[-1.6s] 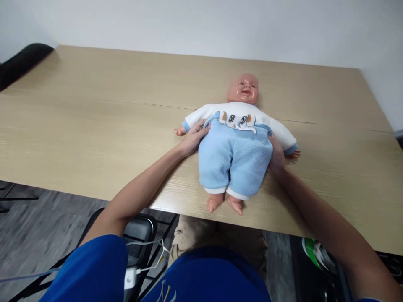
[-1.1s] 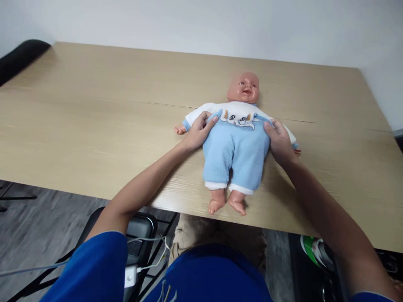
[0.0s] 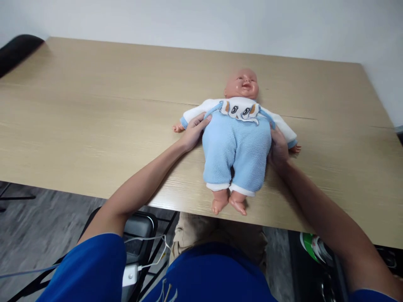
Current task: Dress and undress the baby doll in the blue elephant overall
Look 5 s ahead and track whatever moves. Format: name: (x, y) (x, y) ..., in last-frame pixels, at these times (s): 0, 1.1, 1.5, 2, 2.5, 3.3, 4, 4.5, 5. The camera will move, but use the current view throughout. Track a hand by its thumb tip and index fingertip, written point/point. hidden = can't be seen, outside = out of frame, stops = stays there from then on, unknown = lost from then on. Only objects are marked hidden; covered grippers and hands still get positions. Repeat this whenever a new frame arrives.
baby doll: (238, 126) (236, 127) (235, 127) (234, 130) (233, 128) (231, 131) (232, 131) stops
blue elephant overall: (237, 145) (235, 148) (234, 148) (233, 151) stops
left hand: (213, 116)/(211, 124) (207, 111)/(205, 114) (207, 112)/(205, 114) (207, 116)/(206, 116) (204, 119)/(201, 116) (200, 101)/(198, 110) (212, 99)/(206, 106) (224, 99)/(218, 102) (220, 95)/(218, 98)

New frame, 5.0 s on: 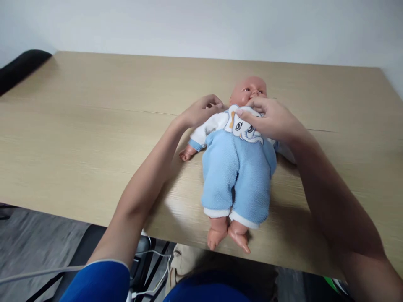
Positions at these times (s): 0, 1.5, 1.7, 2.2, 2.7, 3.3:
left hand: (223, 106)/(221, 109) (229, 122)/(234, 119) (265, 130)/(272, 122) (275, 135)/(276, 130) (280, 143)/(276, 133) (269, 121)/(270, 122)

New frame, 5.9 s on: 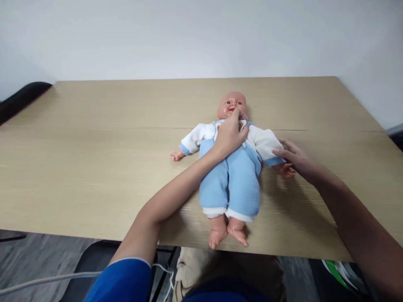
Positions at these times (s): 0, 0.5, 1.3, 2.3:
left hand: (246, 125)/(247, 120) (249, 125)/(250, 120) (267, 145)/(258, 145) (260, 144)/(271, 133)
right hand: (270, 149)/(267, 144) (284, 147)/(285, 144) (261, 149)/(264, 153) (275, 154)/(278, 137)

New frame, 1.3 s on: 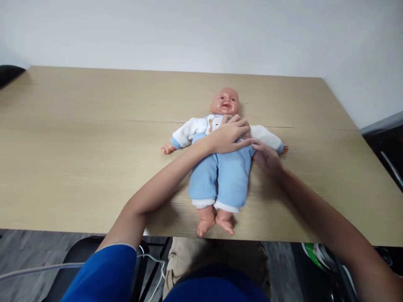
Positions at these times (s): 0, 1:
left hand: (254, 141)/(247, 141) (248, 139)/(259, 129)
right hand: (249, 143)/(252, 148) (263, 149)/(266, 134)

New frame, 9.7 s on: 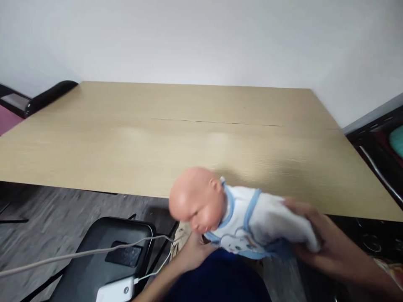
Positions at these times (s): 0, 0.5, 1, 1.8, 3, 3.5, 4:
baby doll: (252, 223) (211, 244) (209, 247) (211, 249) (205, 252) (213, 259) (207, 261)
blue elephant overall: (258, 247) (251, 233) (246, 232) (241, 232) (233, 249) (239, 247) (237, 245)
right hand: (286, 234)/(277, 205) (226, 271)/(203, 238) (213, 272)/(205, 249) (209, 280)/(215, 265) (231, 275)/(237, 255) (201, 237)/(201, 234) (203, 227)/(203, 226)

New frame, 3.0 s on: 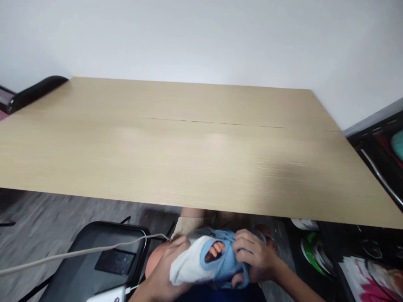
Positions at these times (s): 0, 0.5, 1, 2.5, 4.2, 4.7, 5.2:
baby doll: (201, 262) (210, 270) (203, 270) (203, 271) hidden (202, 275) (203, 284)
blue elephant overall: (230, 258) (237, 256) (235, 253) (244, 270) hidden (237, 225) (237, 225)
right hand: (229, 288)/(235, 264) (197, 245)/(198, 241) (200, 233)/(199, 232) (260, 265)/(263, 267) unknown

